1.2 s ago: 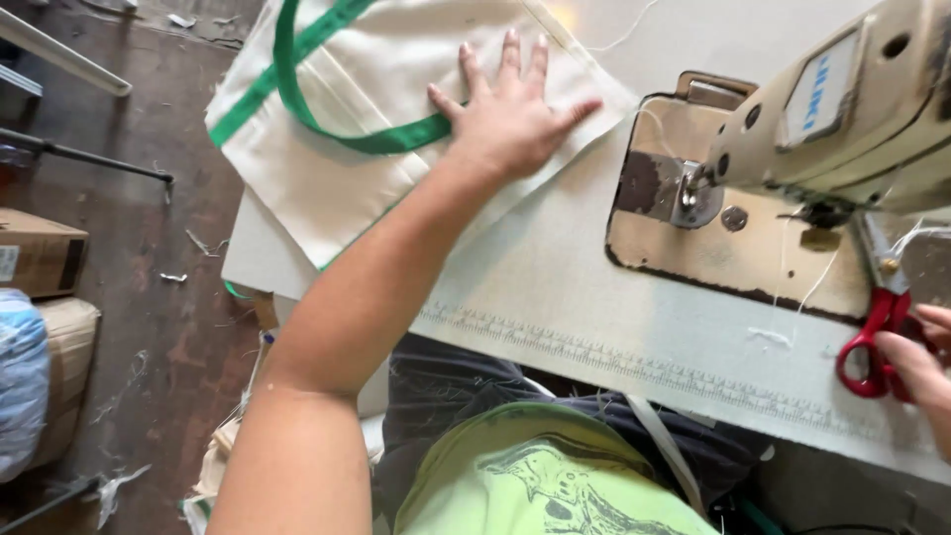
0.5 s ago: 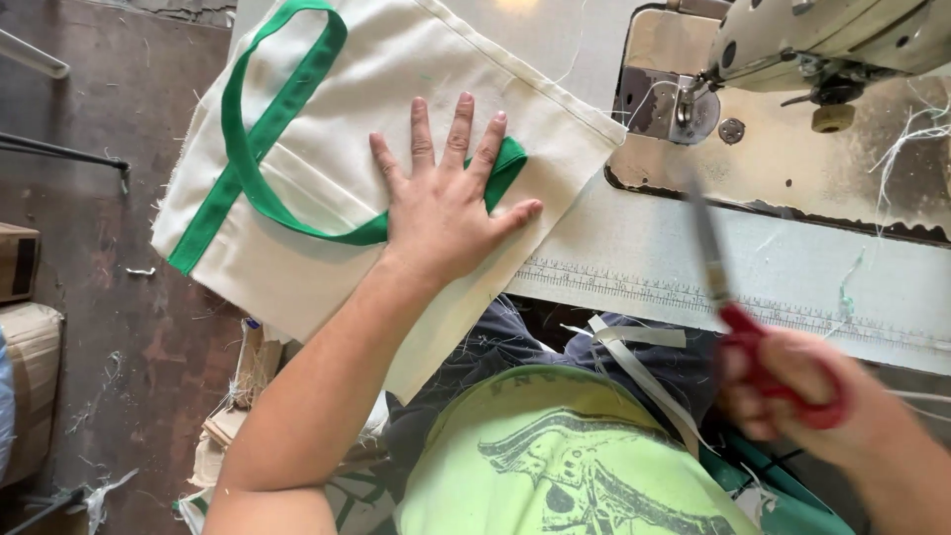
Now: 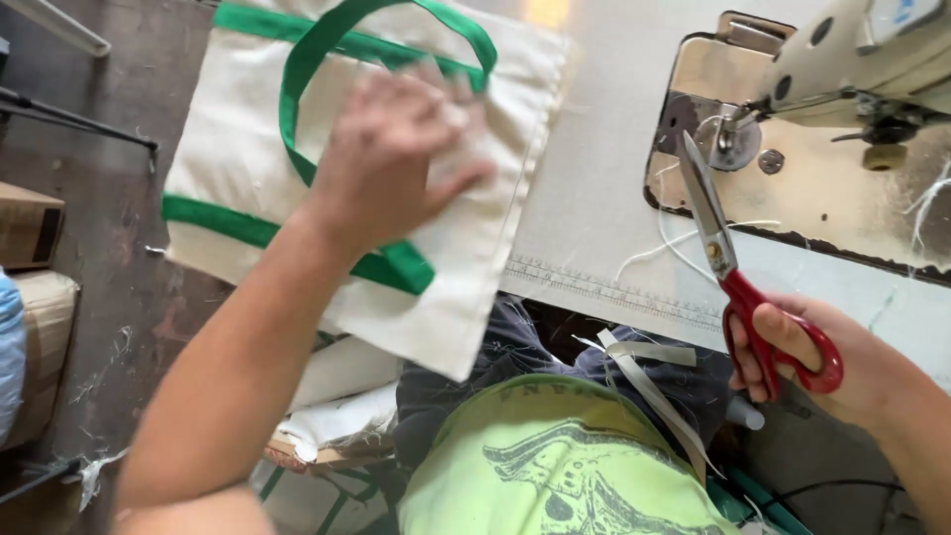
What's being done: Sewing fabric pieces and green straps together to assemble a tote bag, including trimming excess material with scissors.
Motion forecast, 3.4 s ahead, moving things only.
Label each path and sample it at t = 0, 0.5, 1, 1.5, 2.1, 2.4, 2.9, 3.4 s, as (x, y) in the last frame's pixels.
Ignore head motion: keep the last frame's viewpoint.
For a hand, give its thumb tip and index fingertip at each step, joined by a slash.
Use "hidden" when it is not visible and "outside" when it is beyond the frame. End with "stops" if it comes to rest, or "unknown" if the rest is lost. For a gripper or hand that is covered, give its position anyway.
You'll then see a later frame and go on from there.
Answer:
cream tote bag with green straps: (361, 171) (366, 186) (442, 201) (409, 212) (534, 234) (526, 252) (609, 260) (616, 235)
red-handled scissors: (730, 275) (644, 275) (938, 276) outside stops
left hand: (495, 173)/(471, 127) (480, 253)/(486, 155) (579, 118)/(567, 61) (508, 257)/(530, 165) (625, 353)/(616, 266) (583, 225)/(546, 131) (699, 262)/(693, 158) (720, 255)/(743, 163)
right hand: (753, 310)/(733, 353) (675, 326)/(700, 347) (878, 326)/(899, 324) (693, 236)/(678, 199) (882, 196)/(892, 194) (575, 186)/(606, 117) (742, 226)/(773, 169) (738, 207)/(770, 136)

